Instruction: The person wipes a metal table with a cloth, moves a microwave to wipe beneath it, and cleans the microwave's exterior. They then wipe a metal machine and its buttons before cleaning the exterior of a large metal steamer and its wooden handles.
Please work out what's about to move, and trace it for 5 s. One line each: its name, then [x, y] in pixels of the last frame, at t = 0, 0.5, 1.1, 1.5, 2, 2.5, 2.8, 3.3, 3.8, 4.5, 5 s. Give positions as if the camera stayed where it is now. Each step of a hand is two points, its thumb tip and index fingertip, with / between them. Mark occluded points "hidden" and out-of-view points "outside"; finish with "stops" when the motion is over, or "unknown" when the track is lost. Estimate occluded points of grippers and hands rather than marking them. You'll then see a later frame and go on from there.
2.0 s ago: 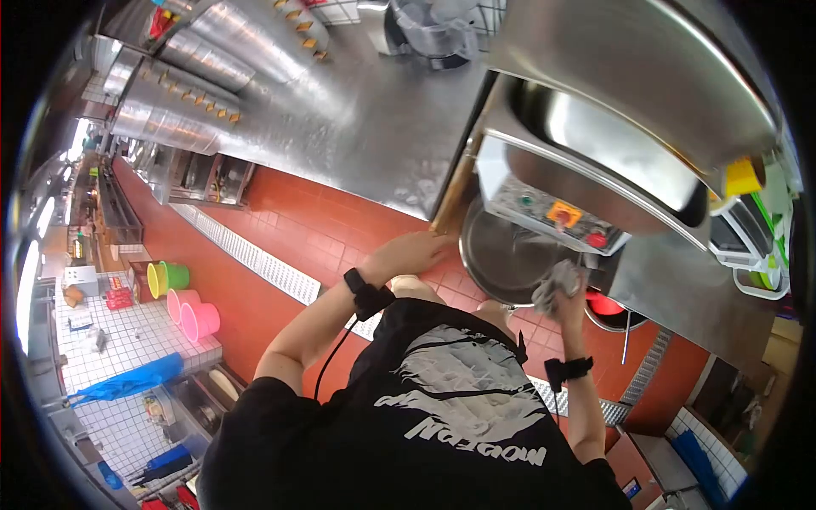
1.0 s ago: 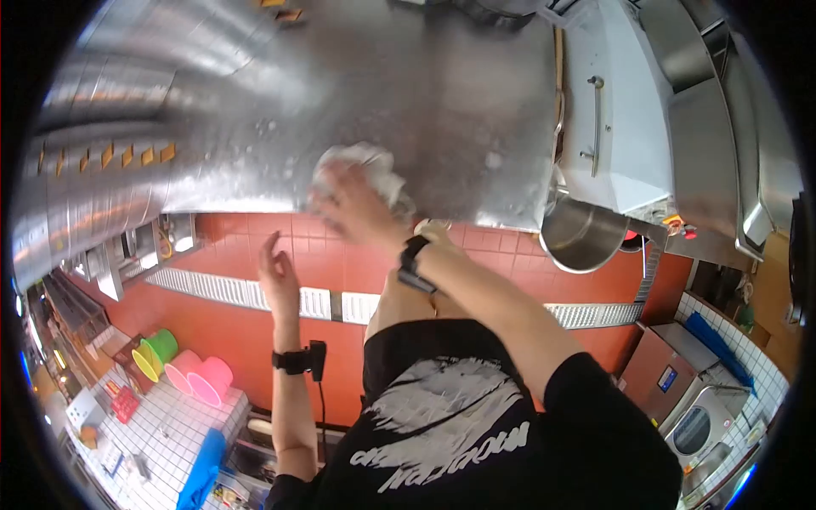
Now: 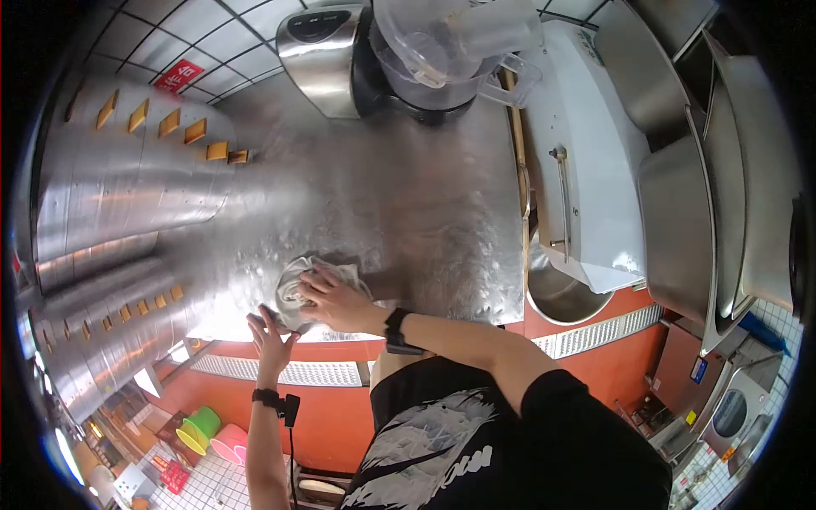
grey-white cleaning cloth: [312, 288] [462, 129] [277, 170] [265, 119] [218, 242] [161, 248] [217, 296] [294, 277] [258, 341] [428, 347] [243, 363]
left hand: [296, 336]/[259, 307] [297, 336]/[258, 308] [283, 338]/[253, 311] [253, 331]/[248, 310] [237, 327]/[239, 314] [194, 341]/[198, 337] [191, 342]/[184, 338] [201, 344]/[196, 338] [236, 365]/[231, 351] [272, 420]/[271, 409] [237, 410]/[238, 400]
right hand: [324, 313]/[308, 305] [465, 123]/[481, 95] [274, 190]/[266, 171] [250, 117]/[239, 104] [218, 263]/[203, 241] [169, 269]/[154, 259] [243, 314]/[220, 304] [300, 311]/[282, 296] [274, 355]/[259, 352] [418, 346]/[434, 329] [229, 355]/[237, 335]

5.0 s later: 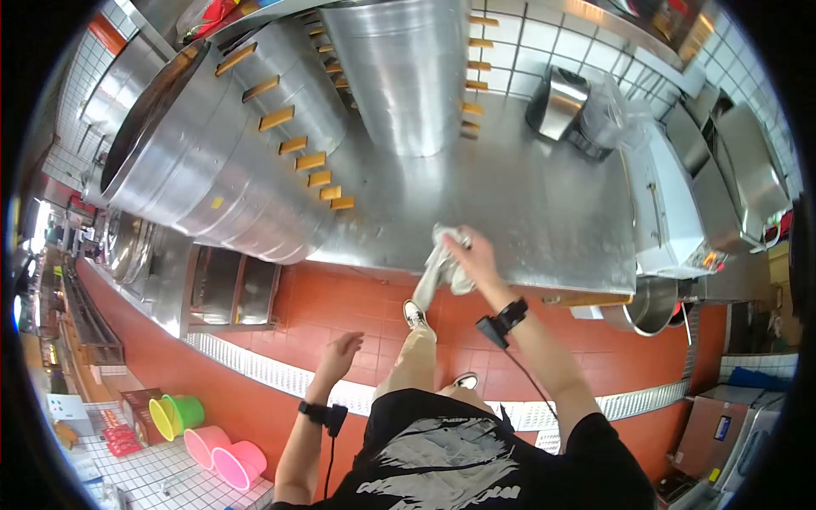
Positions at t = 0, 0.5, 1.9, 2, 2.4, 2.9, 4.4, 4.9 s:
grey-white cleaning cloth: [446, 261] [487, 150] [500, 196] [492, 192] [493, 198] [552, 257] [596, 261] [591, 262]
stack of metal steamers with wooden handles: [405, 70] [405, 70] [400, 93] [404, 95] [412, 99] [465, 145] [478, 162] [518, 150]
left hand: [360, 344]/[364, 334] [343, 269]/[351, 262] [345, 107]/[353, 106] [345, 108]/[354, 107] [350, 117]/[361, 114] unknown
right hand: [447, 240]/[455, 231] [464, 132]/[469, 122] [467, 177]/[474, 171] [460, 171]/[466, 165] [468, 175]/[473, 168] [549, 231]/[550, 214] [590, 227]/[587, 221] [603, 218]/[600, 220]

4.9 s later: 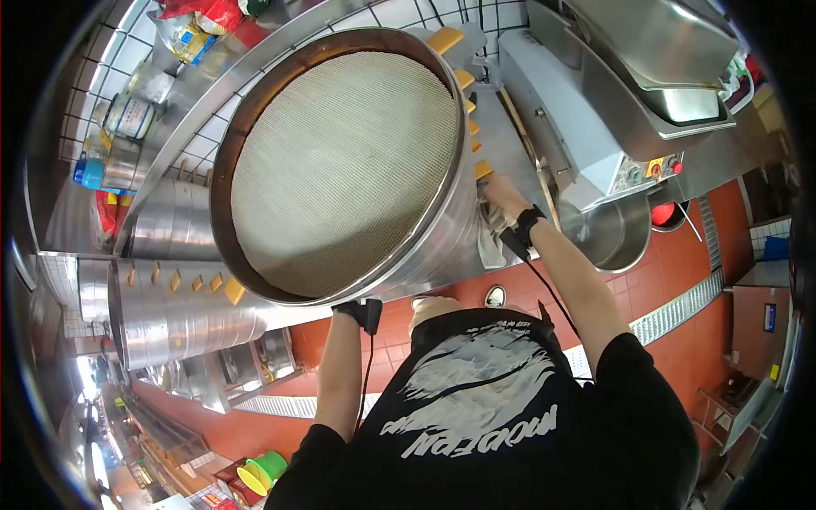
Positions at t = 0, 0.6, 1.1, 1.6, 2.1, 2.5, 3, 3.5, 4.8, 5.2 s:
grey-white cleaning cloth: [492, 237] [515, 232] [506, 153] [496, 194] [494, 173] [497, 92] [501, 187] [500, 206] [515, 231] [519, 177]
stack of metal steamers with wooden handles: [354, 176] [353, 166] [362, 192] [352, 198] [360, 187] [357, 192] [348, 191] [355, 177] [368, 175] [368, 171]
left hand: [335, 261]/[332, 250] [273, 271]/[275, 263] [208, 199]/[227, 186] [217, 198]/[239, 187] [213, 204]/[231, 194] [210, 206]/[227, 193] [207, 209]/[224, 202] [214, 215]/[237, 198] [322, 268]/[302, 250] [315, 258]/[328, 252]
right hand: [484, 185]/[487, 185] [522, 195]/[524, 199] [496, 163]/[503, 124] [494, 185]/[503, 179] [495, 170]/[505, 163] [496, 106]/[504, 66] [494, 199]/[504, 187] [498, 191]/[507, 187] [499, 242]/[515, 217] [530, 167]/[525, 164]

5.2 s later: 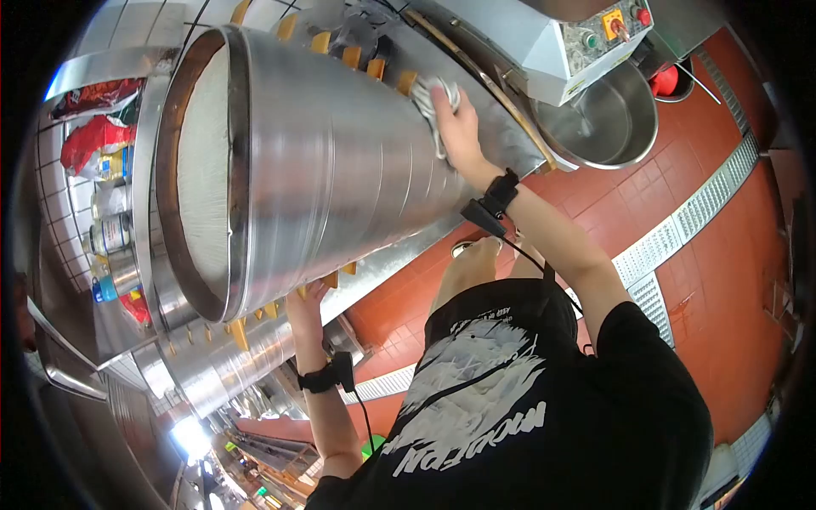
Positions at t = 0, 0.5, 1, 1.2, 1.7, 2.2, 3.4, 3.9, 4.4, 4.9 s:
grey-white cleaning cloth: [435, 107] [466, 137] [352, 228] [311, 279] [420, 246] [236, 312] [336, 268] [290, 302] [401, 254] [488, 182]
stack of metal steamers with wooden handles: [303, 172] [302, 175] [300, 208] [323, 231] [352, 171] [288, 235] [288, 193] [279, 188] [309, 166] [307, 159]
left hand: [280, 278]/[297, 264] [280, 273]/[321, 262] [281, 267]/[317, 255] [280, 268]/[317, 254] [279, 283]/[317, 260] [281, 278]/[322, 269] [279, 284]/[319, 270] [285, 275]/[319, 268] [283, 280]/[307, 262] [283, 276]/[303, 259]
right hand: [437, 92]/[439, 90] [456, 134]/[463, 123] [326, 237]/[353, 188] [305, 269]/[278, 271] [406, 246]/[433, 221] [269, 297]/[221, 324] [364, 291]/[346, 285] [322, 317]/[301, 316] [418, 264]/[402, 260] [490, 179]/[472, 174]

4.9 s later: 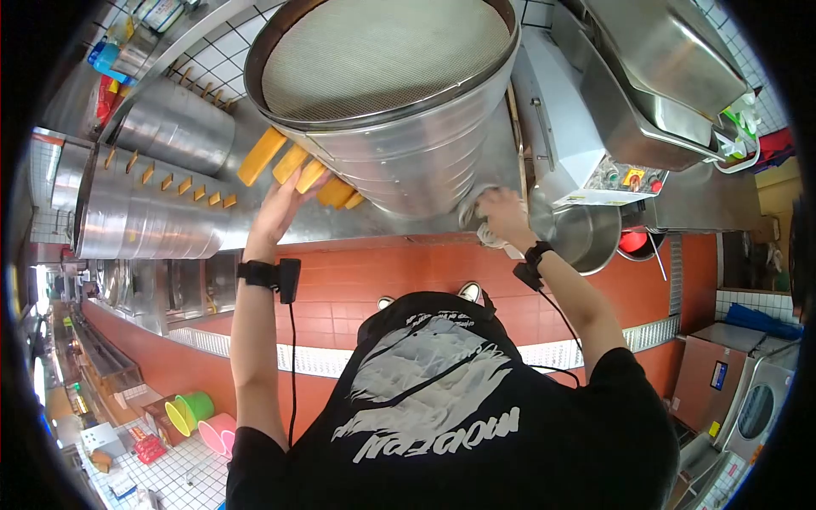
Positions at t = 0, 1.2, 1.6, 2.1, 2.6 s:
grey-white cleaning cloth: [485, 217] [433, 170] [482, 210] [523, 205] [520, 197]
stack of metal steamers with wooden handles: [393, 99] [357, 92] [409, 85] [429, 85] [430, 88]
left hand: [296, 165]/[314, 167] [353, 219]/[347, 211] [438, 224]/[434, 208] [315, 143]/[318, 132] [338, 101]/[339, 85]
right hand: [487, 216]/[478, 204] [428, 140]/[428, 123] [485, 164]/[482, 153] [532, 179]/[536, 159] [507, 167]/[518, 155]

